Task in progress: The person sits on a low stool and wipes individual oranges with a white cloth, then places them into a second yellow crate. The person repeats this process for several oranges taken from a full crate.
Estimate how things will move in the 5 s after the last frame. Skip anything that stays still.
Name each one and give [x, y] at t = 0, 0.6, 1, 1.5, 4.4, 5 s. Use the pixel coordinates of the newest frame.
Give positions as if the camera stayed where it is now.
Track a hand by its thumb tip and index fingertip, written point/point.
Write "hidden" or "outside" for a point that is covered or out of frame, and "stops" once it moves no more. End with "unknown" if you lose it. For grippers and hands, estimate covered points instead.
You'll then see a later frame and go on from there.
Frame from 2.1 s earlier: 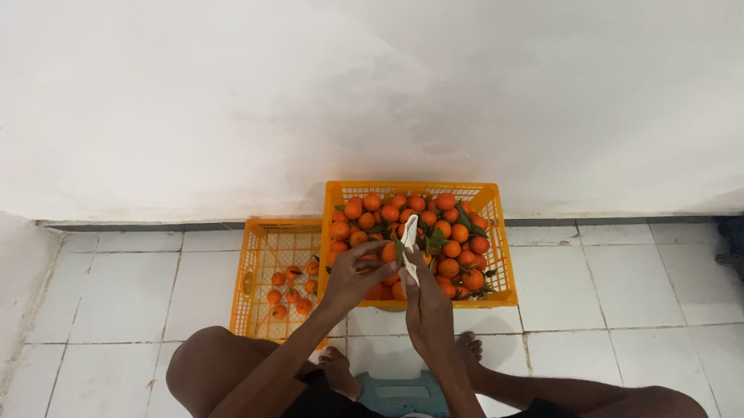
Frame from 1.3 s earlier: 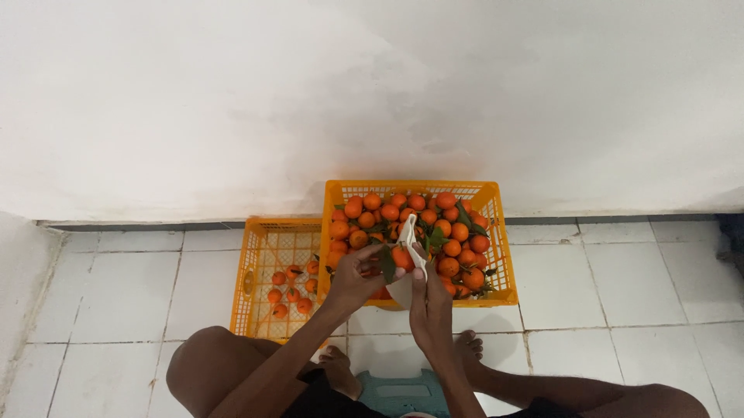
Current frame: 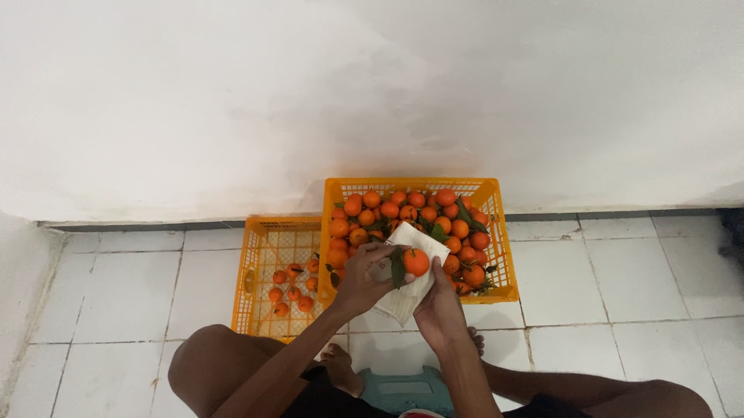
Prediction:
white printed cloth: [410, 272] [406, 276] [414, 270] [412, 272] [429, 278] [467, 277]
orange with a green leaf: [415, 261] [414, 255] [409, 252] [405, 251] [300, 325] [290, 323]
left hand: [412, 279]/[406, 247] [409, 271]/[404, 242] [408, 265]/[404, 240] [403, 262]/[400, 238] [296, 329]/[289, 316] [232, 213]/[235, 205]
right hand: [436, 257]/[413, 249] [432, 263]/[411, 252] [434, 260]/[433, 246] [430, 264]/[428, 242] [459, 268]/[459, 265] [512, 271]/[501, 261]

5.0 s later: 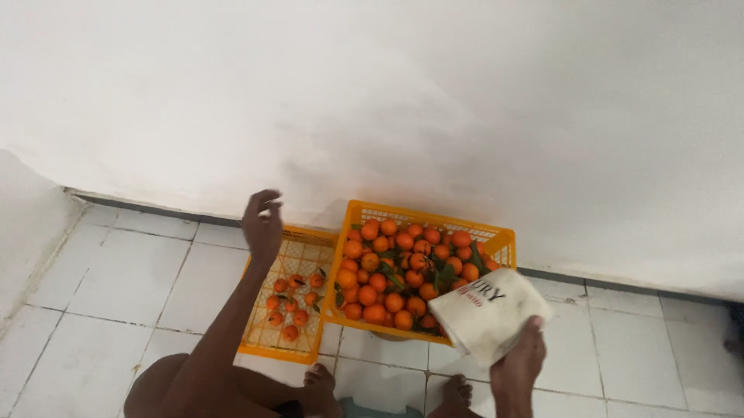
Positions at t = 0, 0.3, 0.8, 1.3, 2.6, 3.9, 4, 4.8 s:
white printed cloth: [488, 313] [563, 322] [553, 315] [510, 305] [454, 296] [458, 294] [450, 297] [461, 279]
orange: [378, 282] [378, 282] [378, 282] [418, 266] [446, 276] [450, 277] [446, 271] [452, 290]
left hand: [274, 204]/[279, 197] [383, 242]/[388, 237] [383, 294]/[379, 273] [418, 283]/[421, 258] [446, 292]/[447, 262] [451, 292]/[449, 262] [446, 287]/[443, 258] [450, 305]/[454, 272]
right hand: [537, 317]/[525, 304] [598, 322]/[596, 315] [589, 314]/[586, 307] [539, 304]/[532, 293] [467, 296]/[460, 278] [473, 298]/[467, 282] [463, 303]/[457, 285] [466, 300]/[455, 285]

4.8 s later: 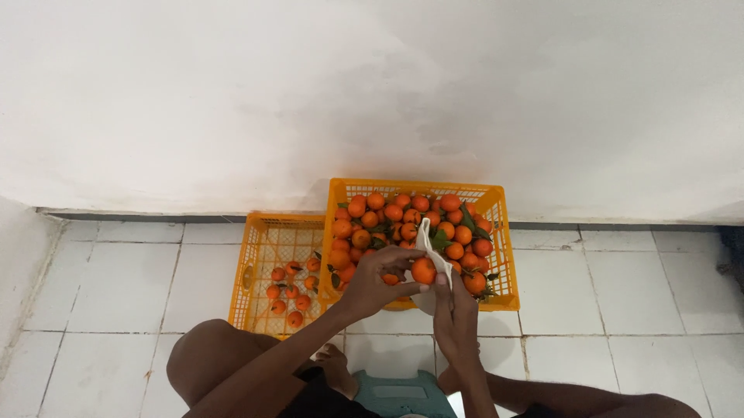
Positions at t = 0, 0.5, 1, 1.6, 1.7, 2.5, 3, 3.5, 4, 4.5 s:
white printed cloth: [432, 258] [431, 263] [425, 274] [424, 256] [426, 254] [418, 275] [418, 266] [415, 257] [420, 269] [415, 282]
orange: [424, 271] [423, 266] [418, 261] [408, 253] [411, 261] [414, 257] [412, 265] [405, 260] [417, 270] [415, 260]
left hand: [424, 285]/[425, 252] [417, 279]/[425, 250] [420, 273]/[418, 249] [413, 266]/[395, 257] [416, 272]/[400, 258] [417, 273]/[410, 243] [416, 279]/[410, 253] [409, 276]/[404, 247] [419, 288]/[420, 255] [416, 278]/[411, 245]
right hand: [439, 279]/[429, 264] [443, 281]/[436, 256] [440, 279]/[430, 262] [422, 286]/[425, 254] [426, 280]/[427, 249] [436, 277]/[428, 262] [426, 282]/[425, 251] [417, 294]/[419, 258] [436, 274]/[427, 252] [439, 272]/[431, 259]

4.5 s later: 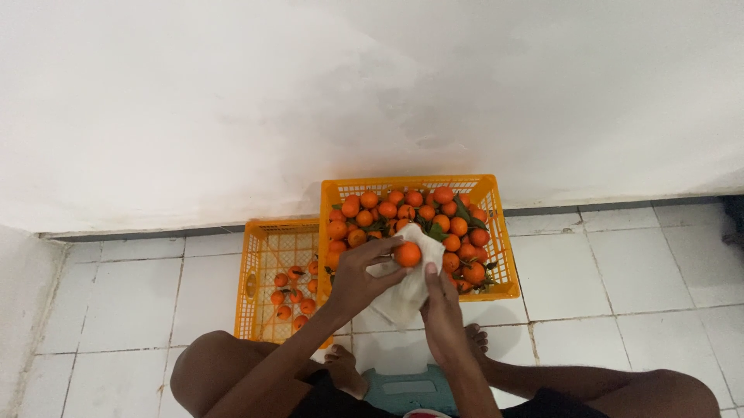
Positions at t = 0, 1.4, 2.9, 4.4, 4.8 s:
white printed cloth: [408, 276] [410, 278] [410, 270] [413, 261] [414, 261]
orange: [407, 254] [409, 259] [403, 256] [410, 275] [408, 271]
left hand: [409, 273]/[402, 240] [412, 275]/[409, 247] [408, 272]/[401, 240] [408, 287]/[414, 262] [404, 286]/[410, 258]
right hand: [431, 265]/[423, 252] [433, 270]/[420, 257] [417, 282]/[417, 257] [428, 274]/[413, 255] [425, 277]/[409, 265]

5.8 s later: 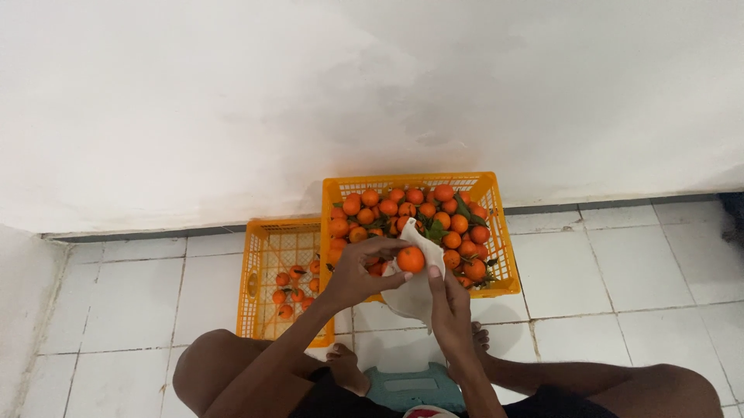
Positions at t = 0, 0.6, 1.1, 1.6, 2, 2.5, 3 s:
white printed cloth: [415, 274] [414, 257] [411, 266] [409, 263] [404, 276] [412, 273] [417, 249]
orange: [410, 259] [408, 262] [406, 264] [404, 255] [400, 247] [414, 262] [414, 265]
left hand: [409, 274]/[410, 243] [407, 276]/[406, 245] [406, 279]/[409, 246] [409, 271]/[404, 240] [405, 261]/[395, 233] [413, 277]/[411, 249] [414, 282]/[414, 251]

